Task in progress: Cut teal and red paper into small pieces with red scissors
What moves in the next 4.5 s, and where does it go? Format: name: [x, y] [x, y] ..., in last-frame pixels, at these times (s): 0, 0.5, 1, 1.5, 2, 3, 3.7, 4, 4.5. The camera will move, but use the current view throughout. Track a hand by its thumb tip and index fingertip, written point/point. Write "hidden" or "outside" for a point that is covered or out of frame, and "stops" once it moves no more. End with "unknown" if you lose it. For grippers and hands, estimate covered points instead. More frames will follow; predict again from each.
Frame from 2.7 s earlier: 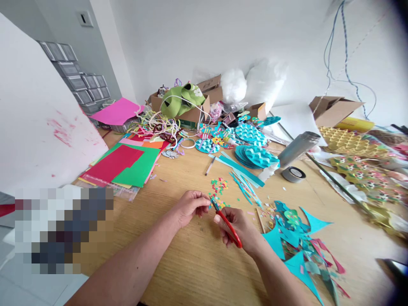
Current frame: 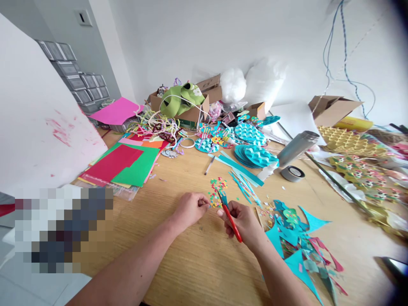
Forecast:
red scissors: [230, 218] [233, 216] [235, 214] [235, 214] [238, 212] [247, 209] [227, 230] [224, 231] [232, 211]
small teal paper piece: [224, 199] [228, 196] [231, 195] [232, 194] [235, 194] [248, 192] [219, 210] [214, 208] [213, 201]
left hand: [210, 206]/[212, 206] [209, 193]/[215, 203] [213, 204]/[214, 197] [211, 195]/[213, 198] [219, 209]/[211, 221] [212, 219]/[223, 219] [219, 209]/[221, 200] [216, 206]/[216, 206] [213, 198]/[212, 197]
right hand: [214, 212]/[228, 217] [218, 207]/[233, 214] [220, 206]/[234, 213] [220, 207]/[234, 213] [223, 205]/[236, 213] [234, 198]/[242, 209] [210, 225]/[224, 226] [208, 229]/[221, 229] [218, 210]/[227, 205]

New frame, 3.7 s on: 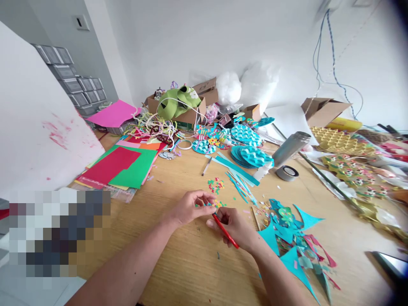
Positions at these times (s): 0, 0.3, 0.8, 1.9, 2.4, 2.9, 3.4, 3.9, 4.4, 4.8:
red scissors: [224, 229] [221, 230] [228, 210] [225, 218] [222, 220] stops
small teal paper piece: [215, 210] [211, 208] [210, 201] [205, 191] [204, 190] [207, 193] stops
left hand: [216, 209]/[218, 200] [213, 206]/[213, 206] [209, 198]/[209, 197] [205, 195]/[204, 195] [204, 193]/[203, 194] [208, 197]/[205, 202] stops
right hand: [207, 224]/[220, 226] [206, 229]/[218, 228] [215, 209]/[223, 204] [211, 212]/[220, 218] [206, 216]/[217, 223] stops

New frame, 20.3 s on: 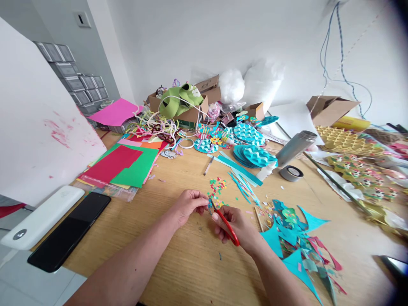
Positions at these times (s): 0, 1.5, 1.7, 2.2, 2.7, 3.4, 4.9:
red scissors: [225, 221] [225, 222] [225, 222] [225, 222] [225, 222] [225, 223] [230, 211]
left hand: [211, 202]/[208, 203] [211, 203]/[209, 203] [210, 203]/[209, 203] [211, 203]/[209, 203] [211, 203]/[208, 203] [211, 203]/[208, 203] [202, 204]/[204, 207]
right hand: [209, 216]/[217, 223] [208, 217]/[218, 223] [209, 217]/[218, 222] [208, 218]/[218, 223] [209, 217]/[218, 223] [209, 217]/[219, 223] [217, 204]/[227, 209]

